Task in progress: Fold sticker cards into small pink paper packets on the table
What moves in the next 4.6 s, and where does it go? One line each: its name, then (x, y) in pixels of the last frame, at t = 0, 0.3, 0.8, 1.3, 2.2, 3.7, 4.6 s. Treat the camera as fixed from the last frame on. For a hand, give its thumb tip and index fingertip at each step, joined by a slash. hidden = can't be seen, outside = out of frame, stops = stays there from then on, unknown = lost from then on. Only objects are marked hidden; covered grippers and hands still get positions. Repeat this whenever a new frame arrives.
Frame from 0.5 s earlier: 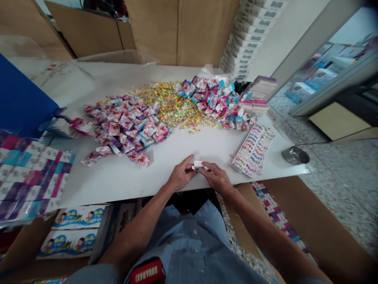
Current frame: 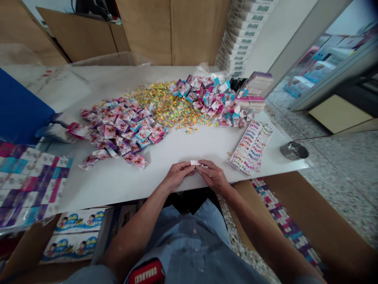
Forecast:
white gem sticker card: hidden hidden hidden hidden hidden (245, 150) (236, 156)
left hand: (195, 167)/(197, 164) (197, 167)/(198, 163) (194, 171)/(198, 168) (195, 170)/(198, 167) (193, 173)/(198, 172) (179, 163)/(180, 163) (194, 164)/(200, 170)
right hand: (200, 173)/(194, 169) (203, 167)/(199, 165) (202, 170)/(197, 166) (200, 169)/(197, 167) (201, 173)/(195, 170) (246, 140)/(246, 138) (250, 149)/(247, 149)

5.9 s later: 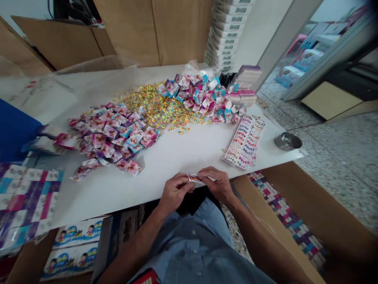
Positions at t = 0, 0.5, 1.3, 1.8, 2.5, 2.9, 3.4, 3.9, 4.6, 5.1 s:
white gem sticker card: (196, 181) (195, 179) (202, 155) (203, 151) (208, 148) (202, 146) (204, 145) (199, 146) (203, 148) (196, 166)
small yellow wrapped trinket: hidden hidden hidden (184, 136) (206, 147) (201, 146) (203, 145) (198, 145) (202, 147) (197, 168)
small pink paper packet: hidden hidden hidden hidden hidden hidden (200, 101) (197, 161) (193, 164) (193, 170)
left hand: (194, 184)/(197, 184) (193, 175)/(189, 172) (178, 139)/(177, 135) (185, 134)/(186, 137) (200, 140)/(197, 138) (208, 103)/(203, 96) (202, 101)/(201, 102) (195, 160)/(198, 162) (192, 171)/(192, 162) (191, 174)/(193, 165)
right hand: (200, 177)/(197, 178) (203, 176)/(198, 174) (205, 155)/(203, 155) (207, 151)/(205, 153) (209, 148)/(206, 146) (205, 148)/(202, 146) (207, 147)/(204, 146) (202, 145)/(199, 145) (204, 150)/(204, 148) (202, 167)/(199, 167)

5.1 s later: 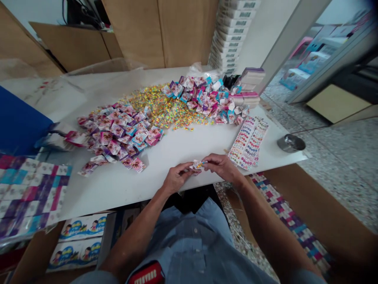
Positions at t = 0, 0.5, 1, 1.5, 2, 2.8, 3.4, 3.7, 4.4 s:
right hand: (204, 165)/(201, 166) (201, 164)/(197, 166) (200, 167)/(197, 167) (197, 168)/(193, 170) (196, 169)/(194, 173) (197, 172)/(192, 175) (197, 176)/(190, 171) (206, 169)/(202, 162) (199, 175)/(195, 172)

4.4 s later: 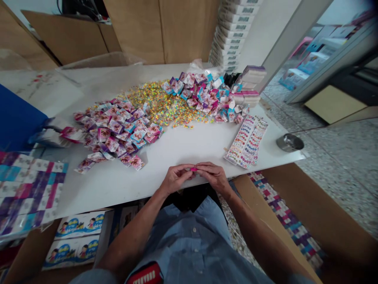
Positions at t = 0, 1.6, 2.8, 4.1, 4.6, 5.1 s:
small pink paper packet: (194, 170) (111, 120) hidden hidden hidden hidden
white gem sticker card: hidden hidden hidden hidden (241, 137) (230, 145)
left hand: (194, 172)/(196, 167) (124, 119)/(112, 113) (177, 152)/(177, 155) (178, 153)/(176, 155) (177, 154)/(175, 157) (192, 167)/(201, 177)
right hand: (199, 173)/(195, 170) (203, 169)/(200, 167) (239, 118)/(241, 117) (242, 134)/(241, 133) (240, 136)/(242, 132) (237, 156)/(233, 157)

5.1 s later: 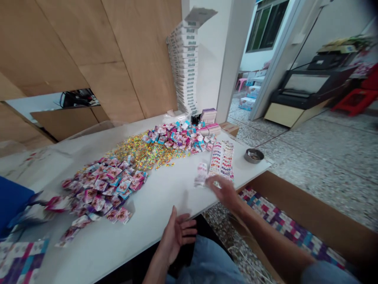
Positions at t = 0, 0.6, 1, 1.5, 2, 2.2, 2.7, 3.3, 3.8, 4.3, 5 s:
white gem sticker card: (201, 176) (181, 236) (174, 235) (168, 238) (168, 224) (175, 202) (181, 192) (181, 187) (189, 188) (190, 185) (198, 178)
small yellow wrapped trinket: hidden hidden hidden hidden hidden hidden hidden (179, 187) (189, 188) (193, 184) (198, 178)
small pink paper packet: hidden hidden hidden hidden hidden hidden hidden hidden hidden (210, 145) (180, 176)
left hand: (175, 206)/(187, 213) (186, 231)/(188, 226) (175, 237)/(176, 240) (167, 238)/(167, 239) (167, 222)/(168, 223) (165, 205)/(165, 204) (160, 171)/(160, 169) (178, 189)/(180, 190) (188, 172)/(188, 172) (210, 148)/(211, 148) (178, 175)/(179, 179)
right hand: (209, 184)/(207, 185) (178, 222)/(182, 223) (176, 222)/(177, 219) (170, 233)/(171, 235) (170, 220)/(169, 221) (178, 201)/(178, 202) (185, 190)/(184, 193) (182, 183)/(179, 187) (190, 187)/(189, 190) (191, 186)/(189, 188) (198, 178)/(196, 181)

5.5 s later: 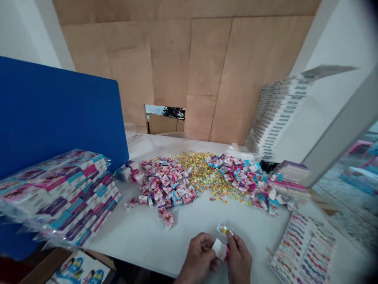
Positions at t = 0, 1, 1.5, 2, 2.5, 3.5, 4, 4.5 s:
white gem sticker card: (246, 235) (208, 225) (199, 235) (201, 235) (203, 239) (204, 243) hidden hidden
small yellow wrapped trinket: (245, 235) (206, 225) (198, 237) (201, 238) (203, 245) hidden hidden hidden
small pink paper packet: (220, 250) (192, 240) (198, 242) (198, 244) (199, 244) (202, 246) (207, 242) (206, 243)
left hand: (219, 252)/(218, 247) (190, 252)/(194, 243) (195, 249)/(197, 237) (195, 249)/(198, 238) (199, 250)/(201, 239) (201, 254)/(203, 243) (199, 241)/(203, 244) (205, 244)/(204, 245)

